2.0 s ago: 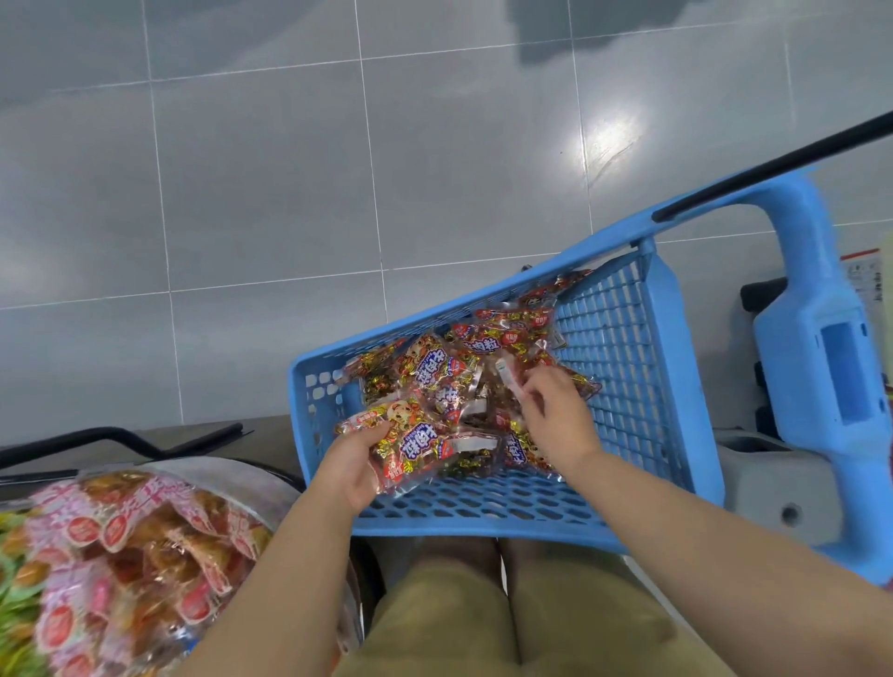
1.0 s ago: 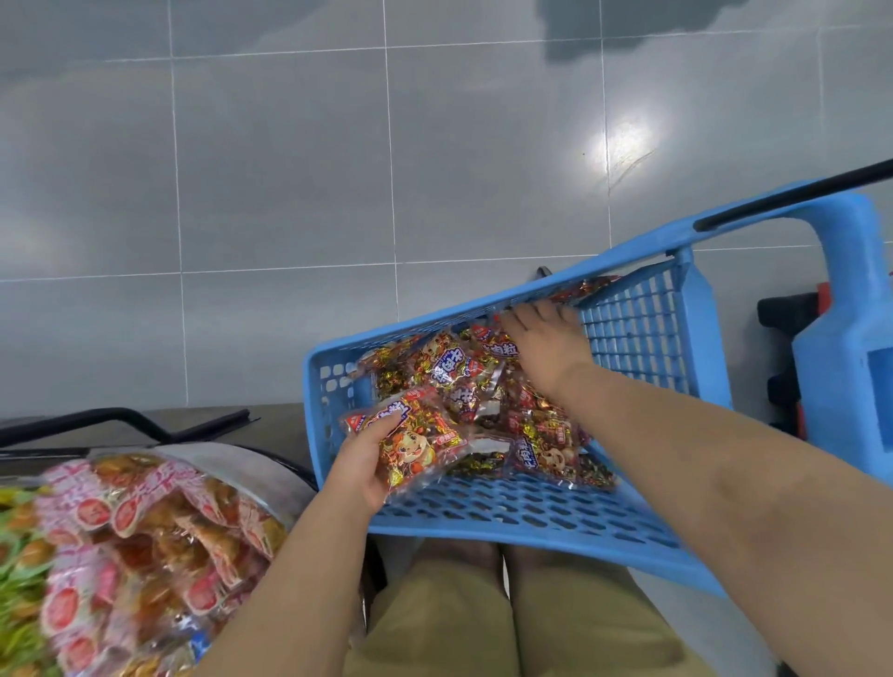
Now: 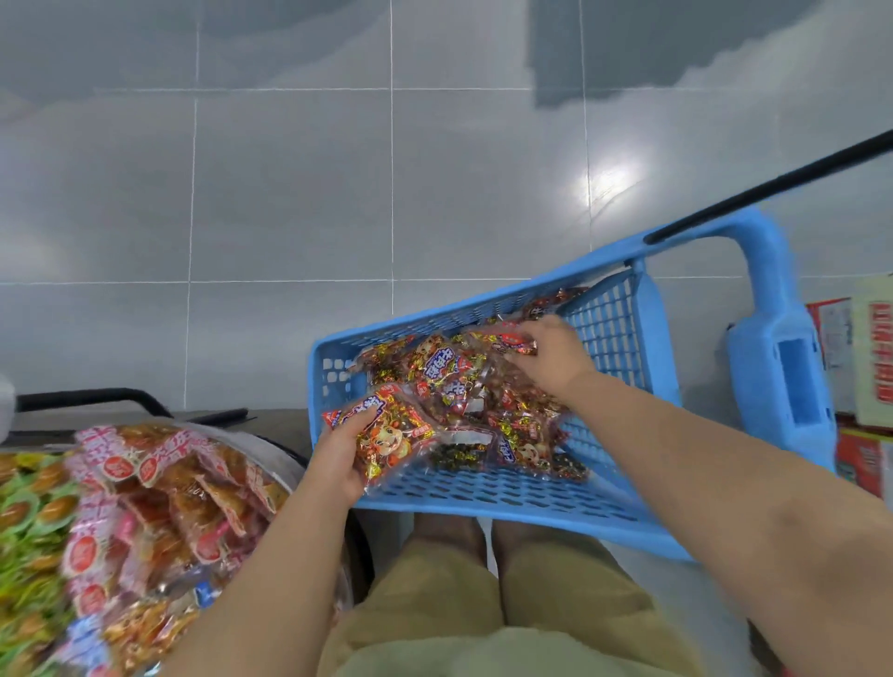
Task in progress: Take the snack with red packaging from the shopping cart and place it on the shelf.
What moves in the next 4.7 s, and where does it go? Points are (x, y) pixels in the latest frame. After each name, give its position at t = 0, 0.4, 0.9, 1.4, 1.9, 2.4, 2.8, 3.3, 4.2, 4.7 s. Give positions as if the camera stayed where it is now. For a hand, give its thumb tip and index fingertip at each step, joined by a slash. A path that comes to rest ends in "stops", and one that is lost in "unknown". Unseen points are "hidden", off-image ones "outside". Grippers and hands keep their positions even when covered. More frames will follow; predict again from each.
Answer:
red snack packet: (382, 433) (369, 519) outside outside outside outside outside outside outside outside
red snack packet: (502, 342) (458, 402) outside outside outside outside outside outside outside outside
left hand: (383, 411)/(377, 410) (359, 514)/(363, 506) outside outside outside outside outside outside outside outside
right hand: (506, 352)/(512, 327) (462, 435)/(479, 355) outside/(200, 663) outside outside outside outside outside outside outside

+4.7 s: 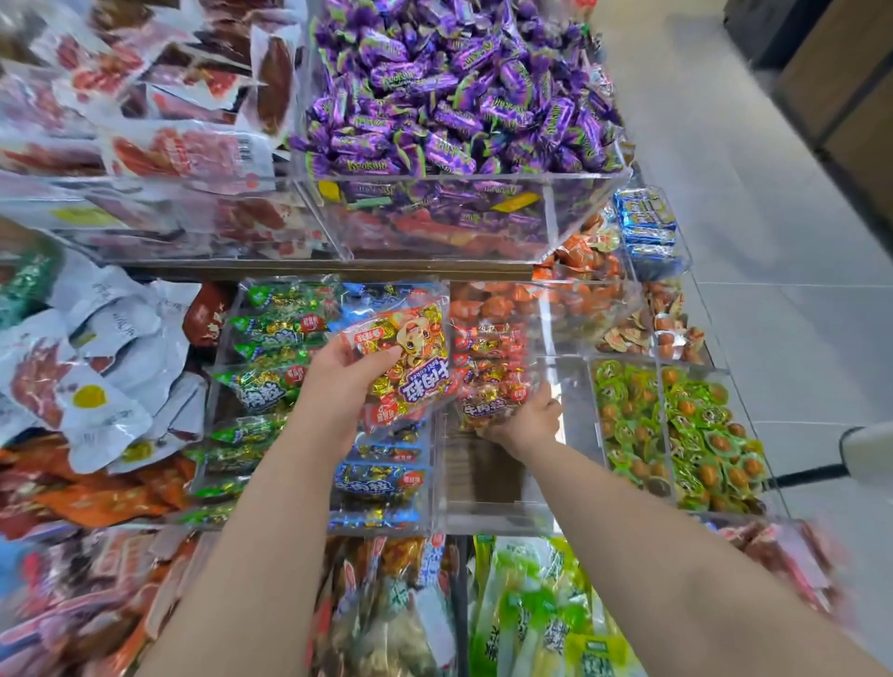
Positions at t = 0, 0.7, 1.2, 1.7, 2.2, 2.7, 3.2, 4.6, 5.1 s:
red snack packet: (403, 363) (434, 376) (444, 380) (581, 408) (588, 426) (585, 418) (530, 429) (489, 412) (494, 426)
red snack packet: (491, 403) (504, 405) (500, 471) (500, 471) (515, 458) (510, 410) (504, 391) (492, 389) (492, 389)
left hand: (398, 350)/(390, 332) (412, 354)/(423, 341) (410, 351)/(421, 336) (518, 422)/(507, 399) (519, 485)/(475, 419) (508, 419)/(497, 413) (497, 411)/(502, 381) (457, 393)/(391, 308) (457, 394)/(390, 310)
right hand: (476, 426)/(543, 382) (485, 416)/(570, 388) (522, 425)/(533, 405) (584, 403)/(592, 390) (588, 430)/(603, 410) (610, 437)/(609, 411) (550, 435)/(523, 412) (468, 433)/(533, 375) (474, 445)/(556, 413)

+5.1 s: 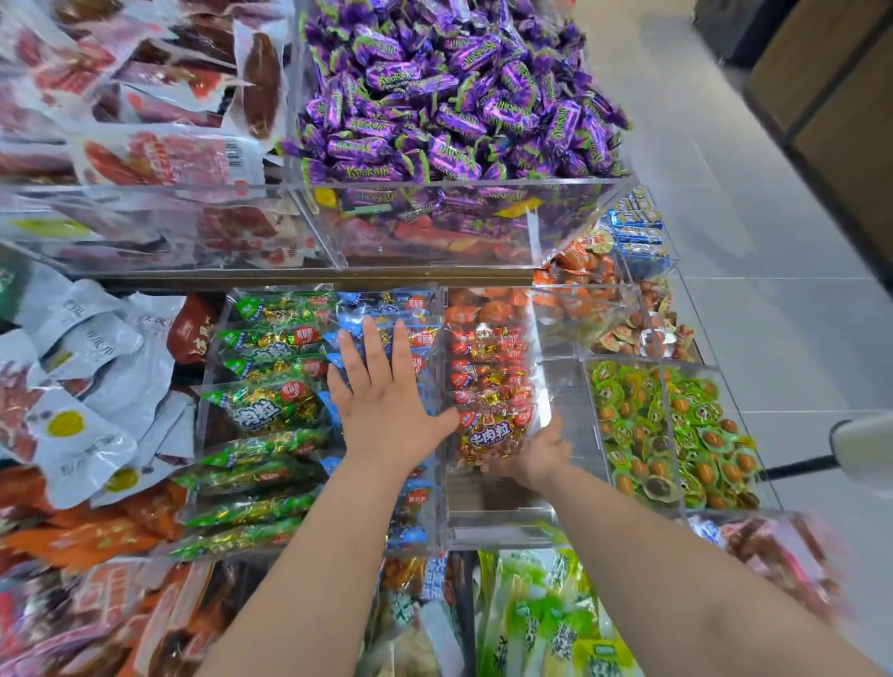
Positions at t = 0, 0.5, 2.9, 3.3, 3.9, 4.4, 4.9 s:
left hand: (460, 403)/(389, 319) (462, 402)/(395, 319) outside outside outside outside outside
right hand: (475, 452)/(555, 416) (485, 447)/(522, 428) outside outside outside outside outside

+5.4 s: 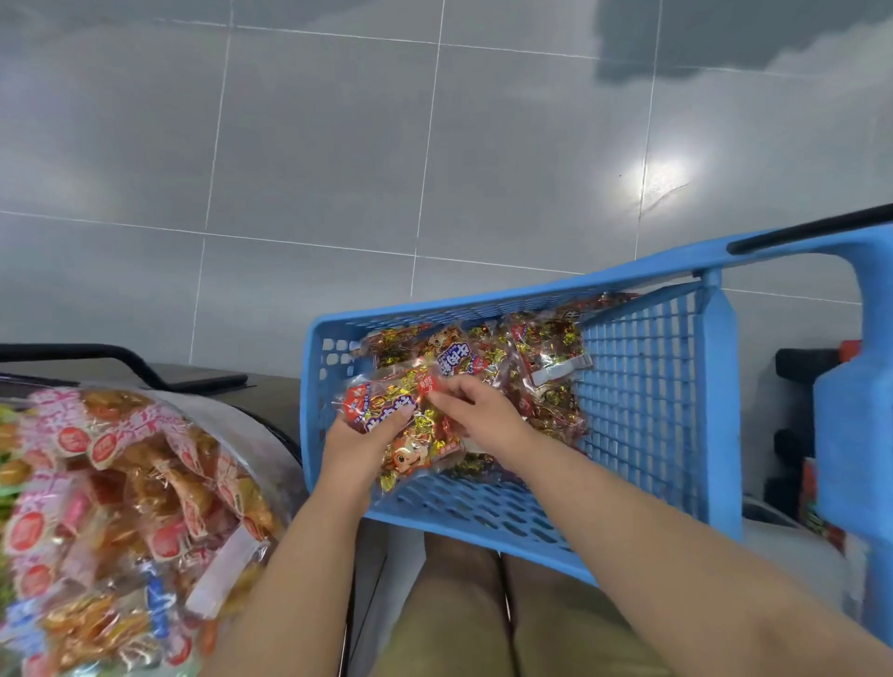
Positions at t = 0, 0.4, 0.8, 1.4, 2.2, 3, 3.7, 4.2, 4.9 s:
red snack packet: (402, 419) (378, 432) (351, 458) outside outside outside outside outside outside
red snack packet: (449, 353) (448, 357) (480, 374) outside outside outside outside hidden hidden
left hand: (418, 409)/(395, 395) (382, 415)/(359, 409) (355, 435)/(330, 434) outside unknown
right hand: (430, 393)/(430, 394) (438, 356)/(481, 332) (479, 391)/(510, 343) (148, 665)/(131, 652) outside outside outside outside outside

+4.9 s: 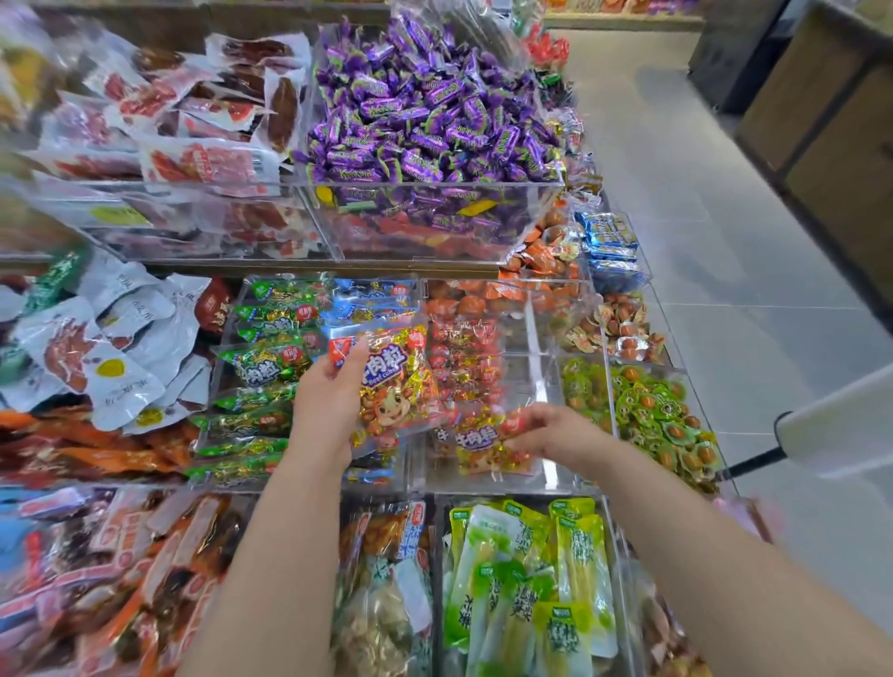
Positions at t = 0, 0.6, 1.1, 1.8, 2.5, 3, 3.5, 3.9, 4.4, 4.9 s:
red snack packet: (386, 380) (386, 385) (404, 389) (480, 438) (464, 442) (470, 457) (469, 459) (470, 470) stops
red snack packet: (484, 440) (465, 442) (465, 439) (466, 434) stops
left hand: (364, 334)/(370, 349) (356, 345)/(349, 368) (397, 368)/(395, 359) (428, 373)/(414, 377) (418, 413)/(401, 412) (415, 421)/(398, 410) (419, 414)/(398, 398) (420, 414)/(389, 353) (426, 410)/(393, 349) (682, 546)/(666, 529)
right hand: (506, 448)/(508, 432) (450, 454)/(470, 446) (467, 457)/(464, 451) (498, 445)/(504, 416) (462, 454)/(490, 419) (487, 484)/(517, 407) (486, 479)/(520, 402) (502, 360)/(486, 372) (542, 407)/(530, 411) (813, 649)/(792, 635)

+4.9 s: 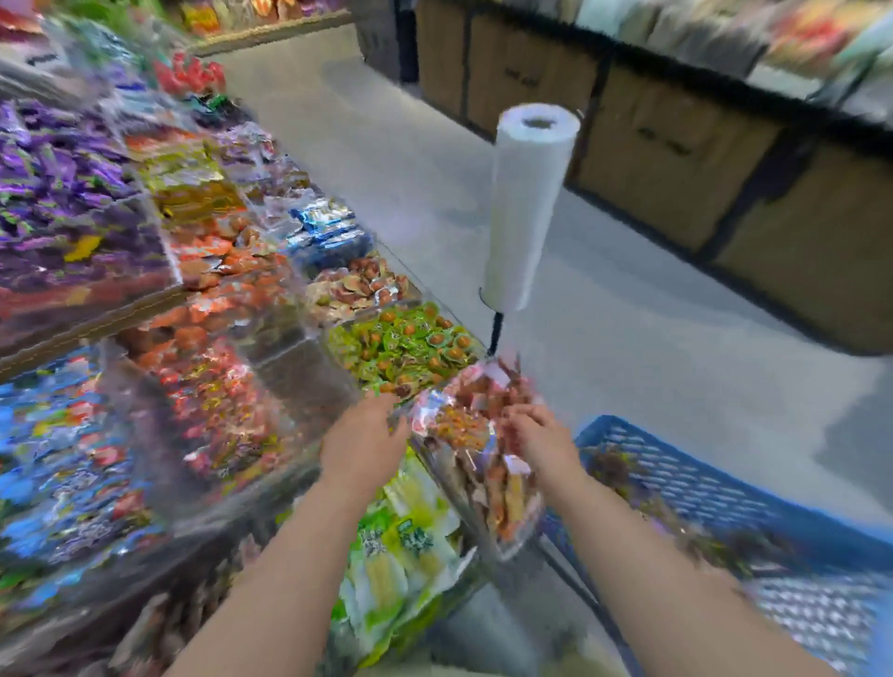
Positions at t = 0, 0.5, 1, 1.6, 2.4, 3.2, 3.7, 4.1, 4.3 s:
red snack packet: hidden (623, 527) (623, 527) (618, 510) (575, 472) (605, 455) (577, 456) (581, 447) hidden
red snack packet: hidden hidden hidden hidden (599, 537) (621, 486) (595, 487) (601, 478) (607, 470)
red snack packet: hidden (654, 525) (654, 525) (654, 525) (654, 525) (654, 525) (649, 516) (694, 488) (708, 489)
left hand: (402, 412)/(395, 409) (648, 505)/(641, 509) (604, 520)/(599, 523) (602, 485)/(591, 498) (583, 463)/(581, 453) (630, 475)/(615, 457) (600, 474)/(587, 458) (610, 461)/(590, 446) (620, 451)/(579, 434)
right hand: (511, 417)/(501, 418) (767, 565)/(778, 580) (657, 558)/(658, 557) (648, 535)/(644, 529) (608, 549)/(618, 543) (650, 498)/(642, 502) (646, 516)/(664, 537) (703, 499)/(718, 496) (730, 482)/(744, 478)

